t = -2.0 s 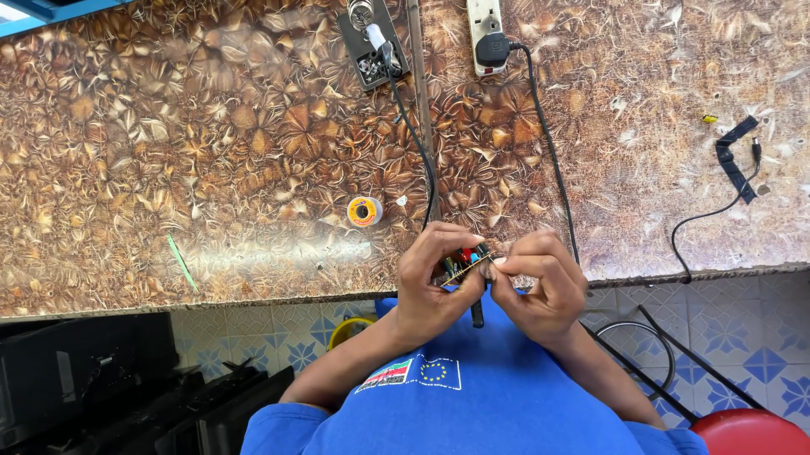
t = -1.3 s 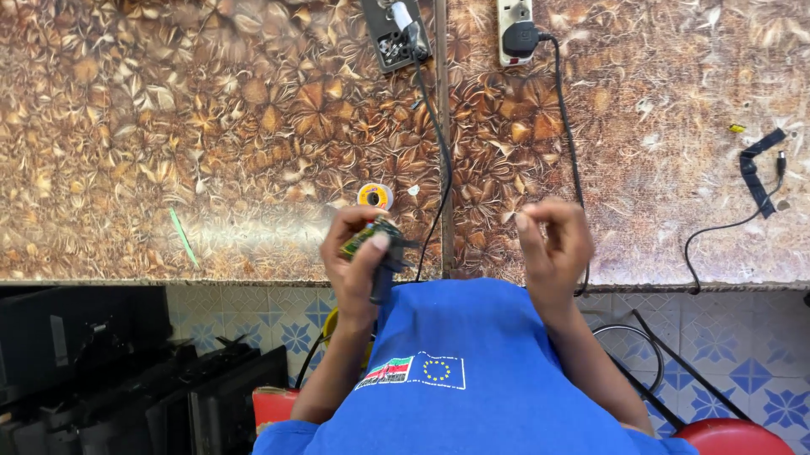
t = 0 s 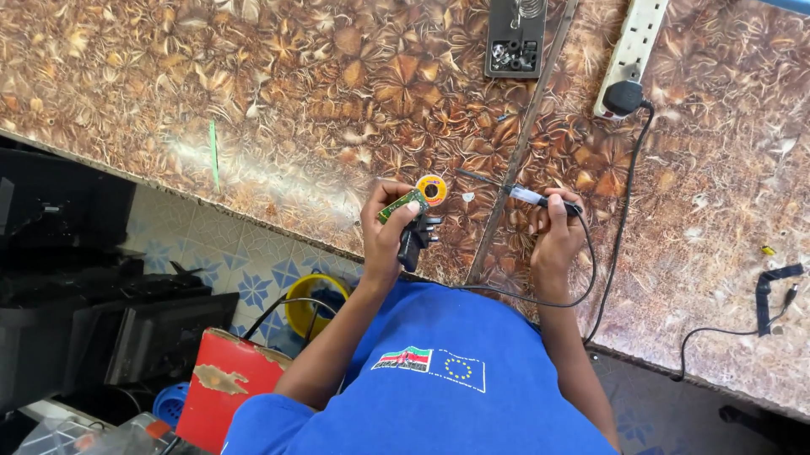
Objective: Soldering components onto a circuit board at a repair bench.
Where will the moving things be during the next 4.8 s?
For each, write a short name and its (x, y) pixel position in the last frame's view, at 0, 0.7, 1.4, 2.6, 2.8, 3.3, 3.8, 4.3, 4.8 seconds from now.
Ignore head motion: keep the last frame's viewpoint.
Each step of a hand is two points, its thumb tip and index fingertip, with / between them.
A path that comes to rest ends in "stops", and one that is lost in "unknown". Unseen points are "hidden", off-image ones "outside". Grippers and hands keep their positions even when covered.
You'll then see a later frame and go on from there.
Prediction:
green circuit board wired to black plug casing: (404, 207) (411, 214) (416, 215) (460, 246) stops
soldering iron with white and black handle: (524, 195) (518, 195) (519, 196) (593, 323) (586, 325) (582, 323) (573, 329) (569, 333) (563, 337)
left hand: (420, 208)/(417, 195) (423, 213)/(421, 200) (427, 213)/(424, 200) (477, 247)/(475, 231) stops
right hand: (554, 196)/(549, 191) (548, 196)/(543, 187) (548, 199)/(543, 190) (625, 337)/(632, 338) (612, 343)/(624, 344) (604, 344)/(617, 346) (588, 354)/(599, 362) (578, 362)/(589, 373) (566, 362)/(589, 379)

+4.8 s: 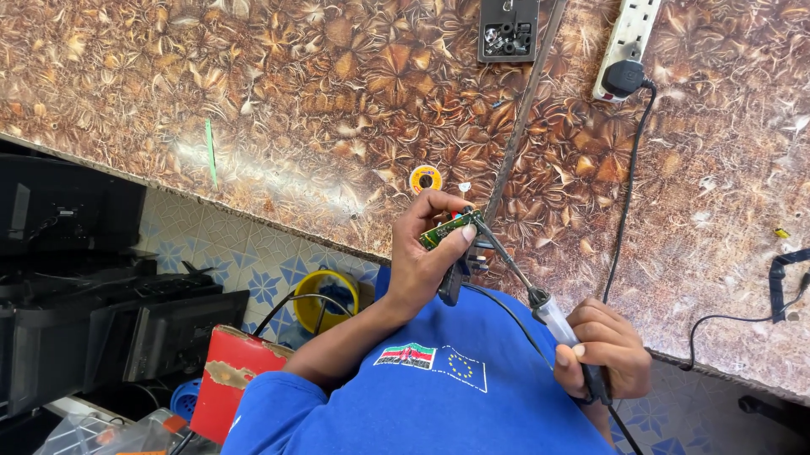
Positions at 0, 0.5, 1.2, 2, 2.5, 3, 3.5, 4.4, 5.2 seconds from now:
green circuit board wired to black plug casing: (447, 230) (447, 230) (448, 230) (450, 232) (450, 231) (454, 224) (455, 225) (458, 230) (457, 210)
soldering iron with white and black handle: (554, 321) (553, 322) (554, 322) (557, 325) (554, 326) (559, 327) (557, 324) (566, 329) (622, 291)
right hand: (559, 347)/(585, 364) (557, 350)/(582, 366) (558, 350)/(583, 367) (561, 354)/(587, 370) (558, 355)/(578, 370) (564, 358)/(581, 368) (559, 353)/(578, 368) (572, 358)/(590, 376) (654, 311)/(646, 314)

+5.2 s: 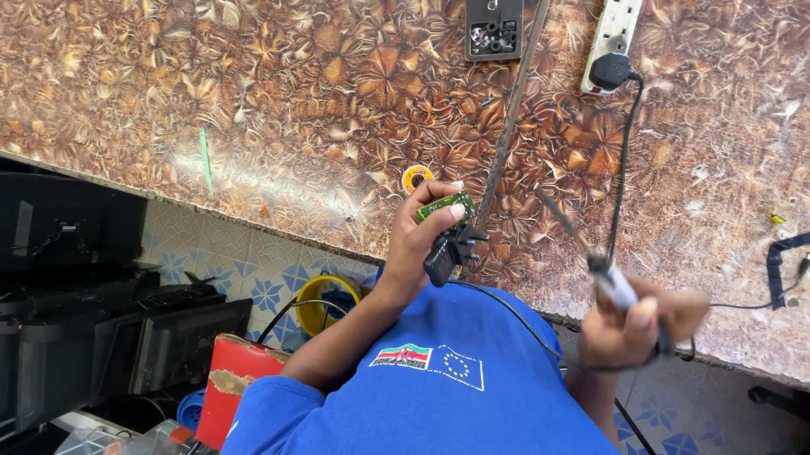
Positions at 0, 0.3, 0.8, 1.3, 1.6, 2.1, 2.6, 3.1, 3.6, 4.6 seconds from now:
green circuit board wired to black plug casing: (445, 210) (463, 212) (467, 210) (474, 205) (476, 199) (473, 191) (465, 190) (471, 192) (464, 190) (461, 191)
soldering iron with white and black handle: (613, 283) (582, 208) (567, 196) (584, 213) (582, 215) (581, 215) (583, 217) (558, 178) (522, 162) (516, 185)
left hand: (460, 211)/(459, 200) (474, 216)/(474, 200) (476, 212)/(472, 198) (475, 195)/(478, 189) (467, 188)/(471, 180) (465, 184)/(459, 188) (455, 192)/(455, 173) (457, 189)/(468, 181) (459, 192)/(463, 178) (456, 194)/(446, 171)
right hand: (644, 301)/(638, 305) (609, 216)/(602, 214) (590, 203)/(589, 201) (608, 223)/(606, 220) (608, 225)/(607, 221) (607, 223)/(606, 220) (609, 225)/(608, 222) (551, 213)/(554, 192) (486, 202)/(517, 177) (479, 230)/(510, 201)

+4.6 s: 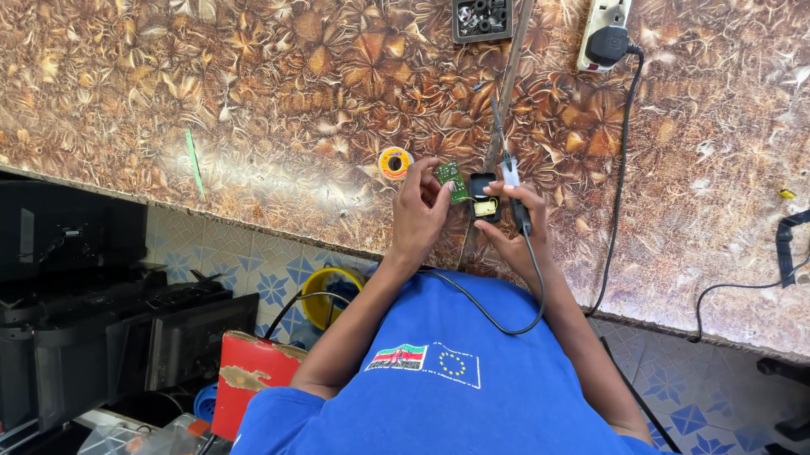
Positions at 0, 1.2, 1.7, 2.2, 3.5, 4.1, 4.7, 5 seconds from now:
soldering iron with white and black handle: (510, 173) (575, 195) (545, 207) (482, 210) (545, 217) (519, 217) (516, 212) (515, 211)
yellow-orange solder wire spool: (395, 163) (391, 167) (403, 205) (430, 237) (395, 212) (396, 214) stops
left hand: (449, 185)/(437, 162) (414, 174)/(382, 145) (429, 209)/(416, 192) (466, 240)/(446, 227) (430, 203)/(422, 194) (436, 205)/(429, 195) stops
right hand: (473, 221)/(504, 190) (608, 209)/(594, 207) (566, 220)/(558, 217) (469, 245)/(477, 232) (571, 221)/(561, 219) (539, 222)/(531, 220) (535, 219)/(526, 215) (533, 217)/(524, 213)

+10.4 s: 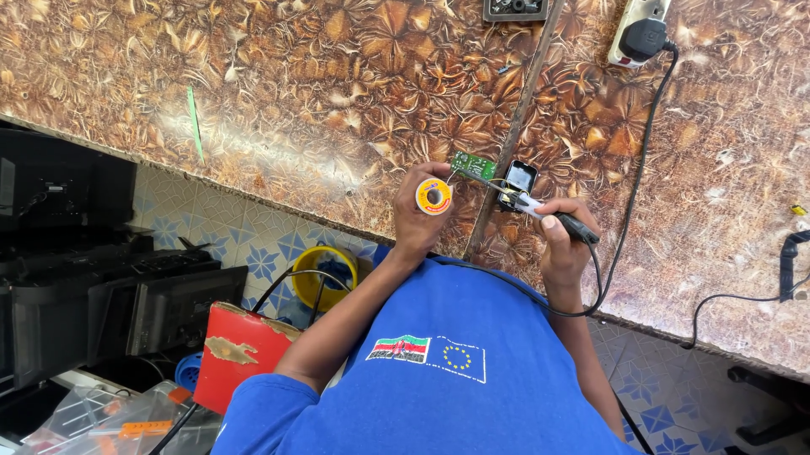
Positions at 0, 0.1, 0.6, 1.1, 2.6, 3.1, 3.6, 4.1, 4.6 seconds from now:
soldering iron with white and black handle: (529, 205) (529, 205) (564, 213) (571, 205) (534, 199) stops
right hand: (549, 217)/(541, 212) (549, 216)/(541, 212) (584, 227)/(577, 219) (579, 223)/(592, 212) (557, 195)/(561, 201) stops

